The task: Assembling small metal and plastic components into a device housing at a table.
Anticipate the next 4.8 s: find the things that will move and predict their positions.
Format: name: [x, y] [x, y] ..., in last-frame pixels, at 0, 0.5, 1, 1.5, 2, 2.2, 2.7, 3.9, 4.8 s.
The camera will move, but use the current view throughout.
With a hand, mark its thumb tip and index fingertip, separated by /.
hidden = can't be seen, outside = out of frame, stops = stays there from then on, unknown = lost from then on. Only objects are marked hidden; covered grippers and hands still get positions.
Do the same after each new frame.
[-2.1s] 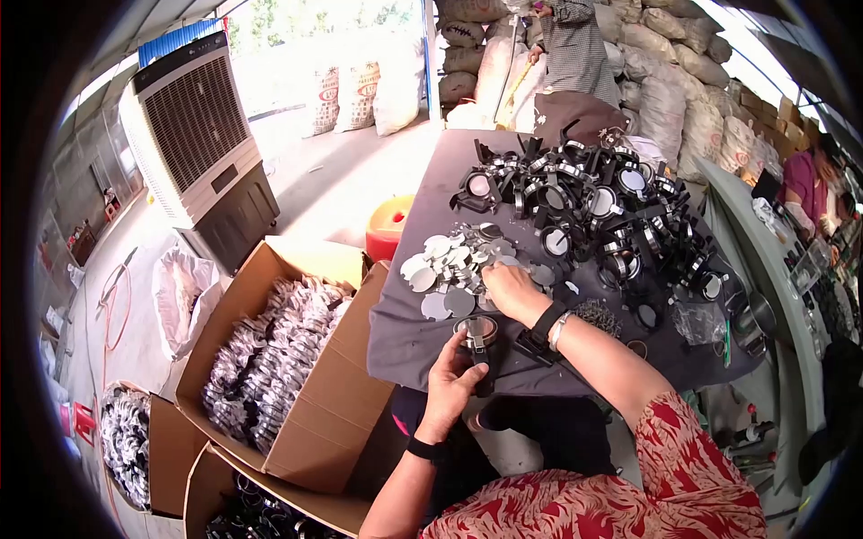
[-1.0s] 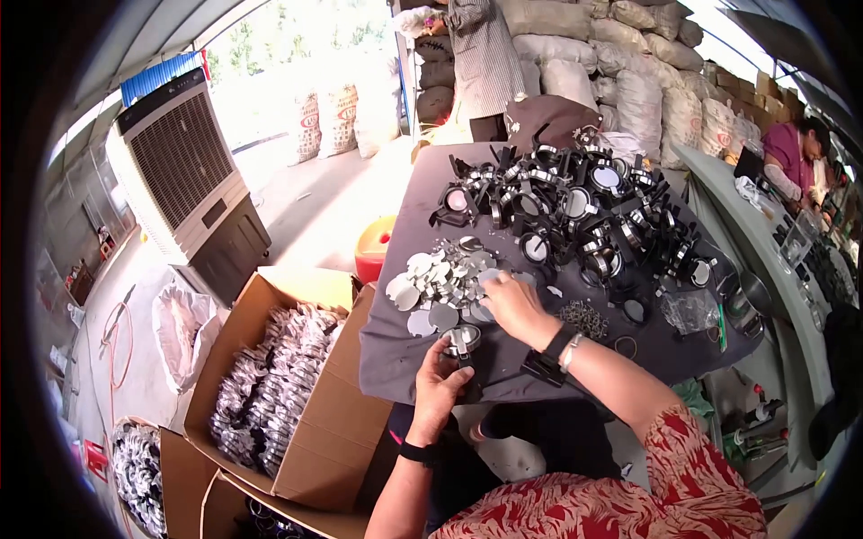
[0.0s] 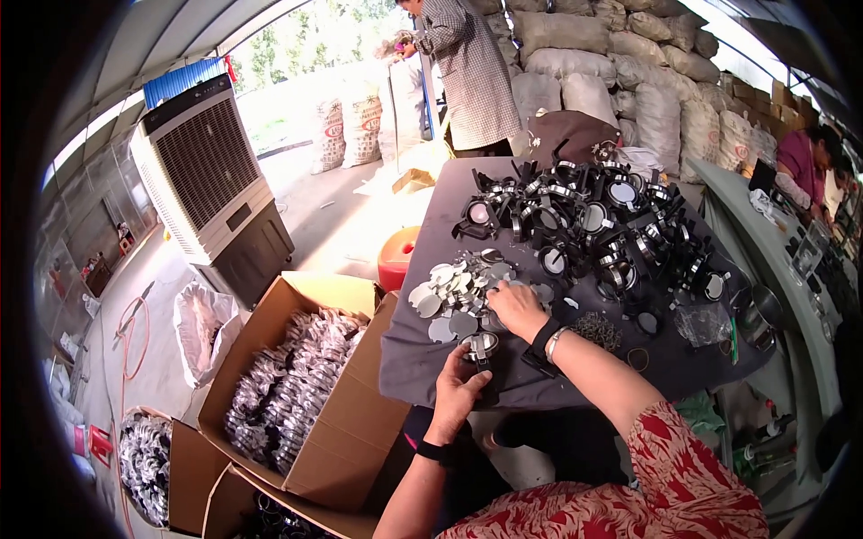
black ring housing with metal band and handle: [481, 346] [479, 354] [481, 344] [505, 343] [506, 343] [506, 345] [512, 339] [581, 163] hidden
left hand: [490, 376]/[472, 345] [489, 382]/[471, 353] [489, 372]/[472, 341] [514, 364]/[496, 336] [522, 372]/[487, 328] [522, 372]/[490, 330] [522, 368]/[511, 340] [511, 370]/[500, 339] [356, 454]/[353, 446]
right hand: [493, 302]/[499, 297] [498, 299]/[499, 296] [533, 303]/[538, 307] [551, 346]/[554, 344] [524, 345]/[523, 340] [531, 346]/[529, 340] [520, 304]/[525, 304] [604, 158]/[605, 175] [528, 308]/[533, 303]

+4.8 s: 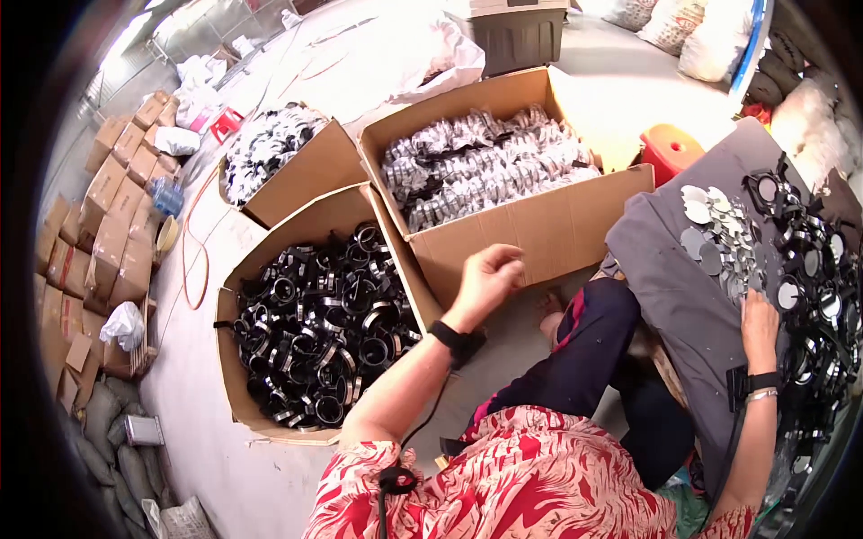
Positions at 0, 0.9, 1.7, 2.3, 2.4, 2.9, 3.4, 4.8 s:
black ring housing with metal band and handle: hidden hidden [474, 242] [697, 309] [695, 308] [698, 300] [724, 318] [723, 317]
round metal lid with tab: hidden hidden [742, 327] [742, 327] [742, 327] [741, 323] [741, 313] [727, 313]
left hand: [519, 263]/[523, 254] [346, 300]/[347, 305] [476, 218]/[484, 210] [687, 339]/[692, 285] [691, 336]/[700, 292] [684, 336]/[693, 291] [708, 355]/[724, 289] [709, 330]/[717, 323]
right hand: [746, 299]/[751, 300] [771, 318]/[771, 322] [708, 327]/[699, 322] [666, 358]/[672, 348] [664, 365]/[670, 361] [727, 349]/[730, 350] [738, 342]/[745, 336] [771, 333]/[769, 332]

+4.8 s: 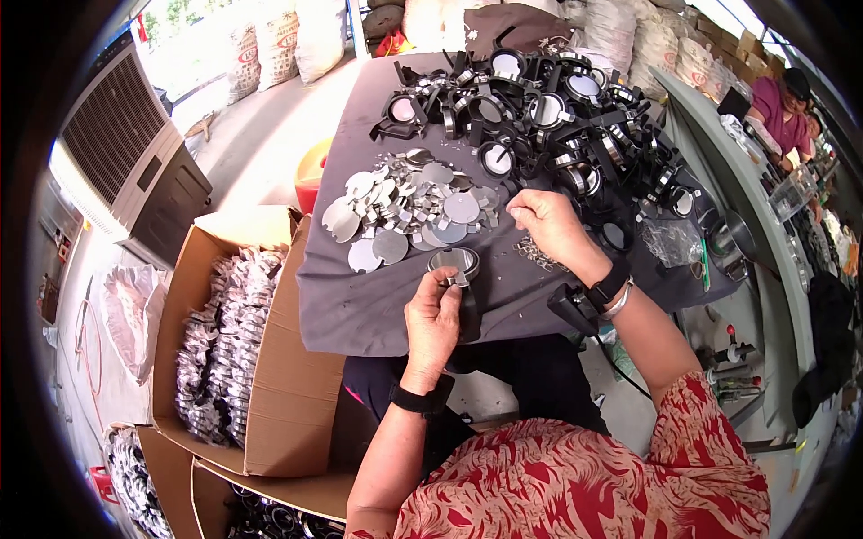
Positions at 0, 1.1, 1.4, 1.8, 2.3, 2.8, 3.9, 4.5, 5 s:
left hand: [455, 289]/[456, 276] [452, 284]/[453, 271] [452, 285]/[455, 272] [455, 286]/[457, 273] [454, 285]/[456, 271] [450, 281]/[452, 268] [459, 274]/[462, 263] [451, 280]/[453, 267] [446, 271]/[449, 263]
right hand: [514, 212]/[512, 212] [558, 230]/[558, 224] [547, 234]/[547, 229] [522, 253]/[525, 251] [523, 266]/[531, 265] [534, 243]/[535, 247] [479, 277]/[482, 270] [488, 277]/[493, 272] [653, 252]/[653, 250]

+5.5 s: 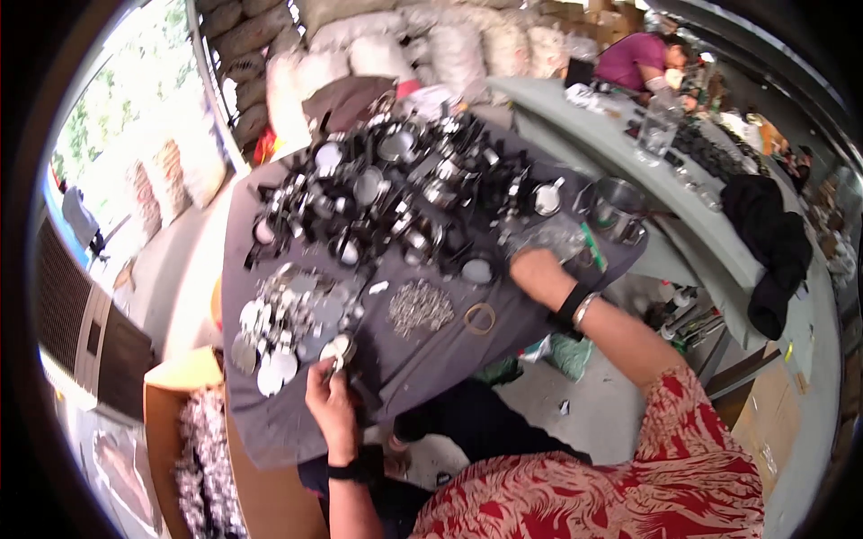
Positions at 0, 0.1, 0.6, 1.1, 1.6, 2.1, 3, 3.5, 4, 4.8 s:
black ring housing with metal band and handle: [338, 353] [331, 366] [346, 347] [339, 359] [338, 358] [336, 362] [330, 369] [335, 376] [327, 373] [323, 378]
round metal lid with tab: [336, 349] [328, 362] [343, 343] [335, 355] [334, 353] [331, 358] [327, 366] [333, 371] [323, 369] [321, 371]
small metal hinge pin: hidden hidden [447, 296] [345, 367] [342, 363] [337, 361] hidden hidden hidden hidden
left hand: [340, 373]/[337, 364] [333, 381]/[330, 373] [345, 365]/[344, 357] [342, 378]/[337, 366] [340, 375]/[337, 367] [334, 374]/[334, 366] [319, 386]/[317, 385] [321, 387]/[318, 385] [327, 382]/[326, 383] [311, 393]/[307, 395]
right hand: [522, 273]/[524, 271] [512, 280]/[512, 276] [447, 300]/[449, 298] [358, 364]/[353, 359] [346, 356]/[344, 348] [339, 364]/[337, 355] [389, 368]/[386, 358] [374, 375]/[371, 360] [339, 385]/[330, 373] [357, 372]/[360, 366]

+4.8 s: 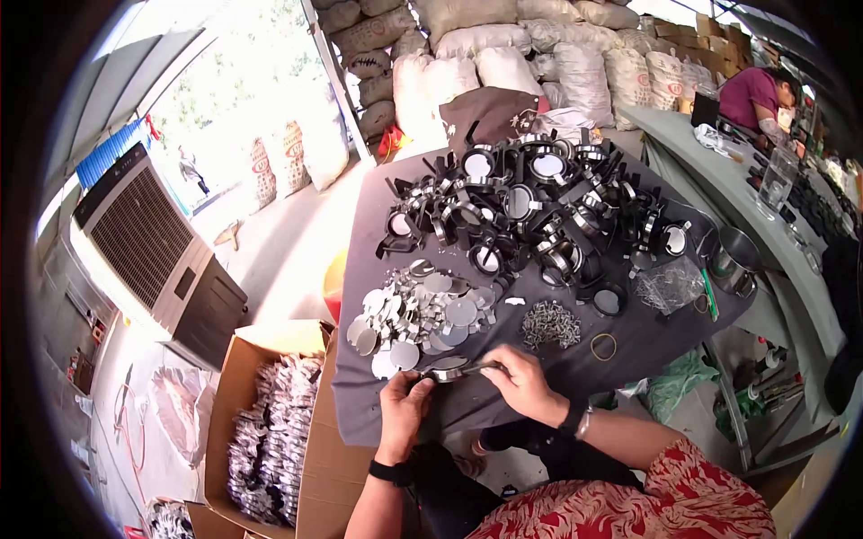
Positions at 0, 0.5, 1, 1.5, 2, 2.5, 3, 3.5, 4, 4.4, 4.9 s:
black ring housing with metal band and handle: [448, 369] [461, 172] hidden hidden hidden hidden hidden hidden hidden hidden hidden
black ring housing with metal band and handle: hidden hidden hidden hidden outside [326, 503] [439, 373] [432, 370] [434, 370] stops
round metal lid with tab: hidden hidden hidden hidden hidden hidden hidden hidden [460, 331] [450, 341] [437, 365]
left hand: [430, 381]/[425, 381] [469, 176]/[445, 176] outside outside outside [295, 496]/[316, 499] [461, 401]/[437, 369] [451, 392]/[435, 368] [454, 392]/[433, 367] [459, 389]/[423, 358] [462, 389]/[437, 360]
right hand: [485, 372]/[489, 366] [506, 393]/[511, 387] [529, 364]/[528, 357] [539, 362]/[535, 360] [512, 354]/[507, 351] [405, 469]/[385, 441] [468, 414]/[475, 410] [452, 330]/[452, 326] [449, 323]/[446, 322] [472, 338]/[479, 332] [460, 378]/[459, 375]

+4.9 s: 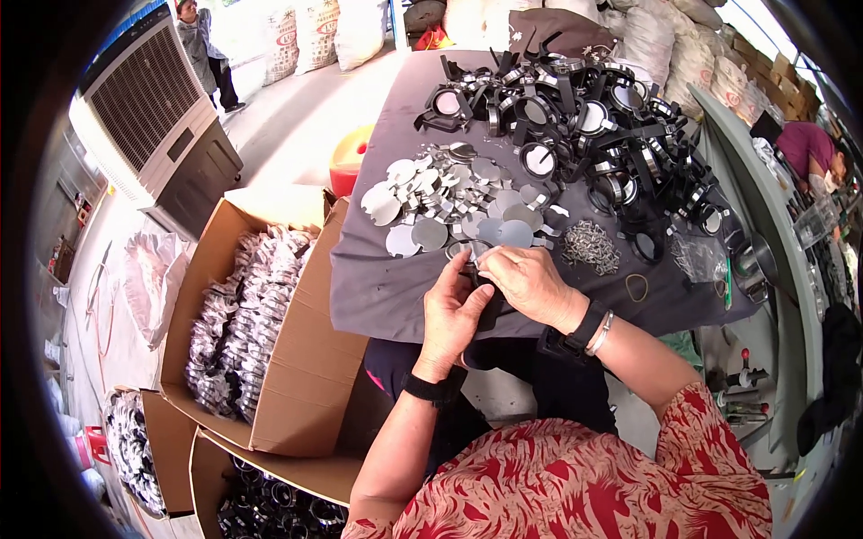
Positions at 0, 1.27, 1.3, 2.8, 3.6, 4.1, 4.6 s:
left hand: [488, 286]/[467, 246] [481, 288]/[476, 262] [477, 286]/[473, 263] [469, 272]/[469, 259] stops
right hand: [491, 272]/[494, 267] [483, 276]/[490, 271] [482, 276]/[489, 272] [562, 237]/[567, 236] [601, 231]/[606, 228] [571, 223]/[564, 221] [534, 352]/[540, 340]

